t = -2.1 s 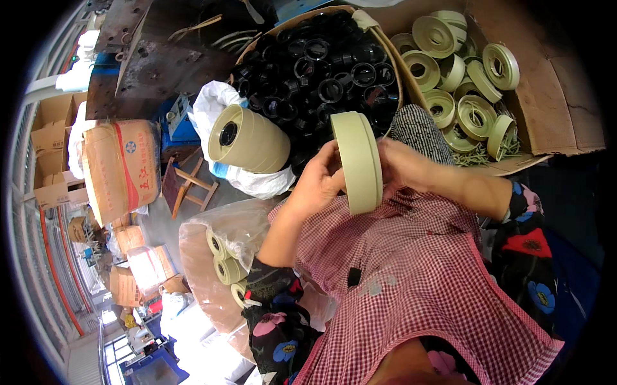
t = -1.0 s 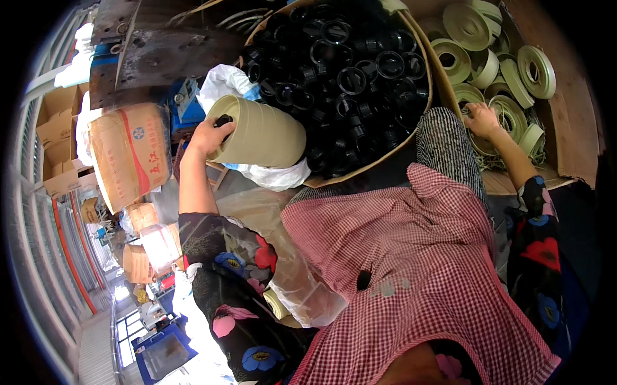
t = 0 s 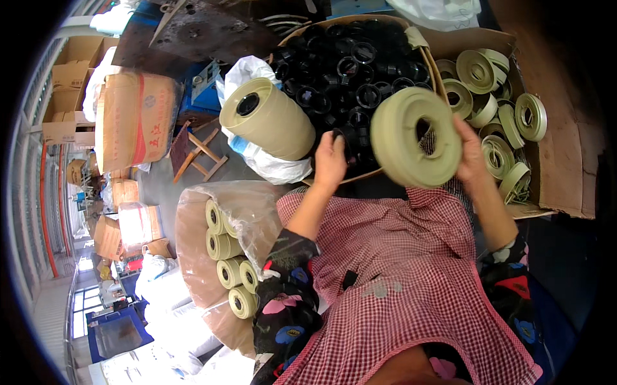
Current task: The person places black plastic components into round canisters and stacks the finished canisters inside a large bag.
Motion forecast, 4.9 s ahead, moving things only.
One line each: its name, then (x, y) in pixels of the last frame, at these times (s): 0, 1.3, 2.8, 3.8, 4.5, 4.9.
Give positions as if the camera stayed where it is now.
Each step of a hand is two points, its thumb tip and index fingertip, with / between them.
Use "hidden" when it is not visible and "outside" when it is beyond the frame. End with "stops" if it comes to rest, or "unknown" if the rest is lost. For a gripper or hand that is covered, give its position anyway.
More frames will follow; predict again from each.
stack of olive canisters: (272, 121) (272, 121) (272, 121) (265, 123) (194, 228) (205, 261)
round olive canister: (416, 137) (377, 193) (315, 127) (230, 109) hidden hidden
black plastic cap: (337, 137) (394, 189) (310, 124) (233, 109) hidden hidden
left hand: (347, 142)/(348, 137) (385, 174)/(402, 173) (326, 136)/(304, 99) (251, 131)/(237, 106) (176, 265)/(153, 236) (208, 279)/(212, 259)
right hand: (455, 116)/(437, 112) (407, 211)/(396, 210) (362, 146)/(350, 174) (314, 111)/(308, 127) (253, 159)/(249, 129) (210, 265)/(178, 255)

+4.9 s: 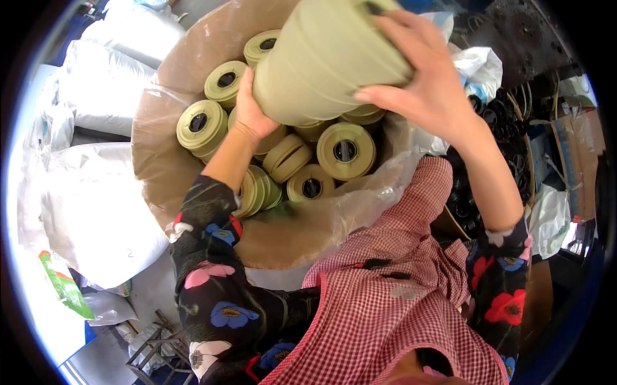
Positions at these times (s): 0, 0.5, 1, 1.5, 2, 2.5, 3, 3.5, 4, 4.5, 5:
stack of olive canisters: (326, 60) (285, 58) (282, 76) (291, 72) (315, 81) (324, 73) (322, 87) (301, 84) (305, 64) (316, 63) (299, 77)
left hand: (252, 65)/(290, 58) (273, 95)/(295, 82) (292, 115)/(296, 115) (277, 101)/(297, 94) (285, 65)/(276, 60) (291, 46)/(282, 41) (276, 80)/(271, 75) (272, 56)/(293, 69) (269, 57)/(289, 66) (265, 62)/(283, 85) (264, 87)/(274, 81)
right hand: (372, 92)/(378, 22) (320, 58)/(291, 23) (318, 75)/(283, 51) (329, 95)/(304, 63) (338, 120)/(318, 93) (344, 86)/(349, 72) (346, 120)/(341, 81) (322, 116)/(335, 77) (305, 82)/(307, 51) (323, 87)/(316, 62) (341, 59)/(344, 44)

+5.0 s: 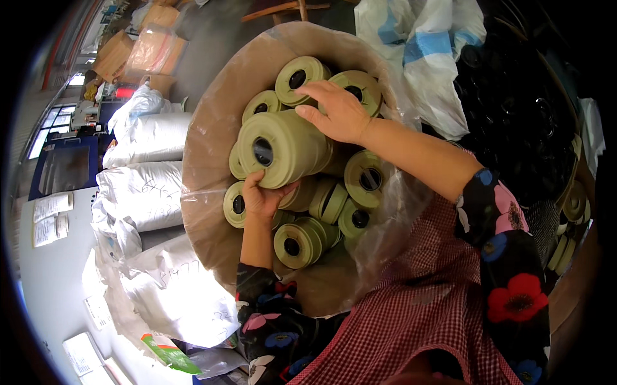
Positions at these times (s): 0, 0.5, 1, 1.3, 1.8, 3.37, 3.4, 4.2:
stack of olive canisters: (282, 147) (276, 136) (246, 118) (254, 106) (247, 102) (251, 108) stops
left hand: (262, 169)/(272, 153) (254, 154)/(278, 141) (215, 140)/(232, 134) (255, 112)/(226, 106) (268, 98)/(256, 79) (323, 149)/(305, 116) (323, 145)/(302, 115) (474, 156)/(471, 130)
right hand: (302, 114)/(299, 95) (303, 127)/(302, 101) (283, 122)/(281, 101) (286, 117)/(288, 105) (291, 108)/(289, 104) (487, 170)/(480, 170) (487, 171)/(480, 171) (532, 221)/(530, 215)

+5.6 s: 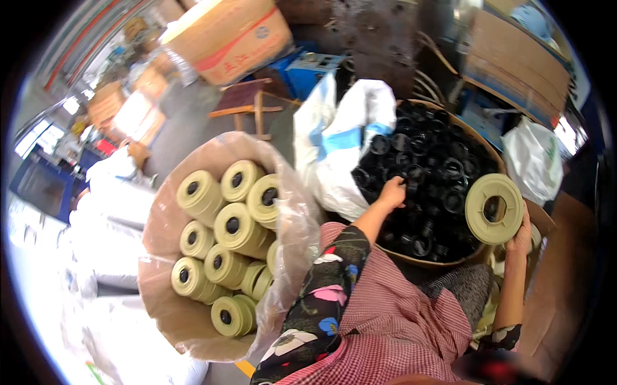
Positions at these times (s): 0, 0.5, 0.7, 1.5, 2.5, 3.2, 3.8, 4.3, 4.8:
round olive canister: (495, 209) (444, 193) (444, 194) (440, 193) (438, 200) (434, 194) (370, 171) (363, 175) (371, 181)
black plastic cap: hidden hidden (379, 182) (435, 191) (426, 194) (420, 188) (373, 169) (366, 174) (367, 177)
left hand: (405, 183)/(405, 182) (379, 184)/(374, 181) (392, 190)/(387, 186) (434, 187)/(439, 181) (439, 204)/(436, 185) (438, 194)/(434, 180) (375, 180)/(374, 159) (369, 180)/(365, 161) (411, 223)/(414, 207)
right hand: (523, 207)/(517, 197) (476, 179)/(469, 175) (475, 181)/(467, 175) (444, 196)/(443, 192) (450, 193)/(443, 191) (452, 196)/(448, 209) (449, 194)/(442, 196) (479, 198)/(474, 194) (473, 300)/(479, 301)

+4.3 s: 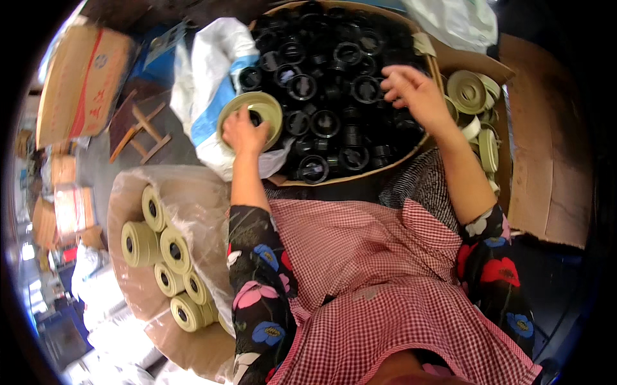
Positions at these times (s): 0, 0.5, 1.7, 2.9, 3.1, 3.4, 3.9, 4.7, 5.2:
round olive canister: hidden (468, 170) (438, 184) (426, 220) (420, 221) (416, 201) (254, 109) (258, 122) (258, 122)
black plastic cap: hidden (325, 124) (417, 178) (403, 210) (399, 203) (391, 193) (254, 102) (249, 118) (249, 118)
round olive canister: hidden hidden (478, 182) (478, 182) (478, 182) (478, 182) (467, 172) (465, 171) (450, 138)
black plastic cap: hidden hidden hidden hidden hidden hidden hidden (301, 152) (404, 152)
left hand: (263, 121)/(247, 105) (334, 137)/(328, 119) (417, 197)/(414, 151) (419, 217)/(412, 184) (418, 211)/(413, 182) (408, 197)/(407, 167) (268, 109)/(246, 91) (316, 165)/(306, 159) (396, 158)/(399, 151)
right hand: (397, 74)/(389, 72) (455, 178)/(462, 175) (449, 231)/(443, 182) (436, 222)/(434, 199) (436, 223)/(437, 199) (432, 215)/(421, 235) (476, 176)/(485, 175) (487, 176)/(502, 166) (484, 144)/(468, 126)

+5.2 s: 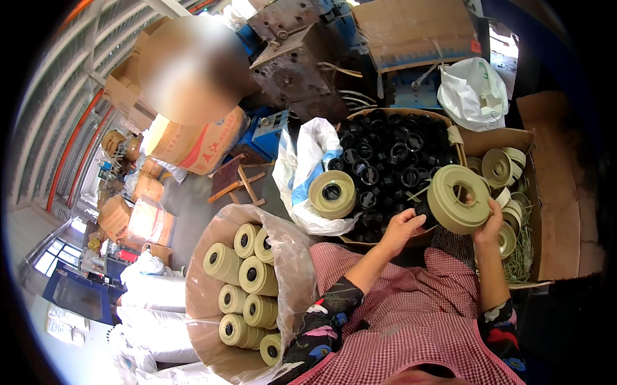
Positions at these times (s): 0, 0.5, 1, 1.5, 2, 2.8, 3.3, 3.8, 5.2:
round olive canister: (459, 199) (437, 252) (427, 254) (416, 248) (404, 238) (329, 189) (337, 189) stops
black plastic cap: (422, 212) (428, 251) (439, 258) (414, 243) (391, 230) (329, 185) (337, 184) stops
black plastic cap: hidden hidden hidden hidden hidden hidden hidden (396, 216) (397, 196)
thin olive plastic sprue: hidden (429, 212) (429, 212) (429, 212) (415, 218) (401, 224) (400, 210) (406, 182) hidden
left hand: (419, 217)/(422, 213) (433, 259)/(429, 245) (420, 261)/(424, 246) (417, 257)/(413, 237) (403, 243)/(400, 218) (332, 194)/(325, 176) (344, 188)/(337, 172) (402, 229)/(396, 215) (392, 205)/(389, 190)
right hand: (488, 199)/(475, 189) (449, 248)/(447, 229) (425, 284)/(434, 254) (429, 248)/(426, 250) (420, 236)/(416, 243) (408, 227)/(408, 223) (406, 216)/(407, 214) (411, 190)/(412, 186) (468, 110)/(474, 106)

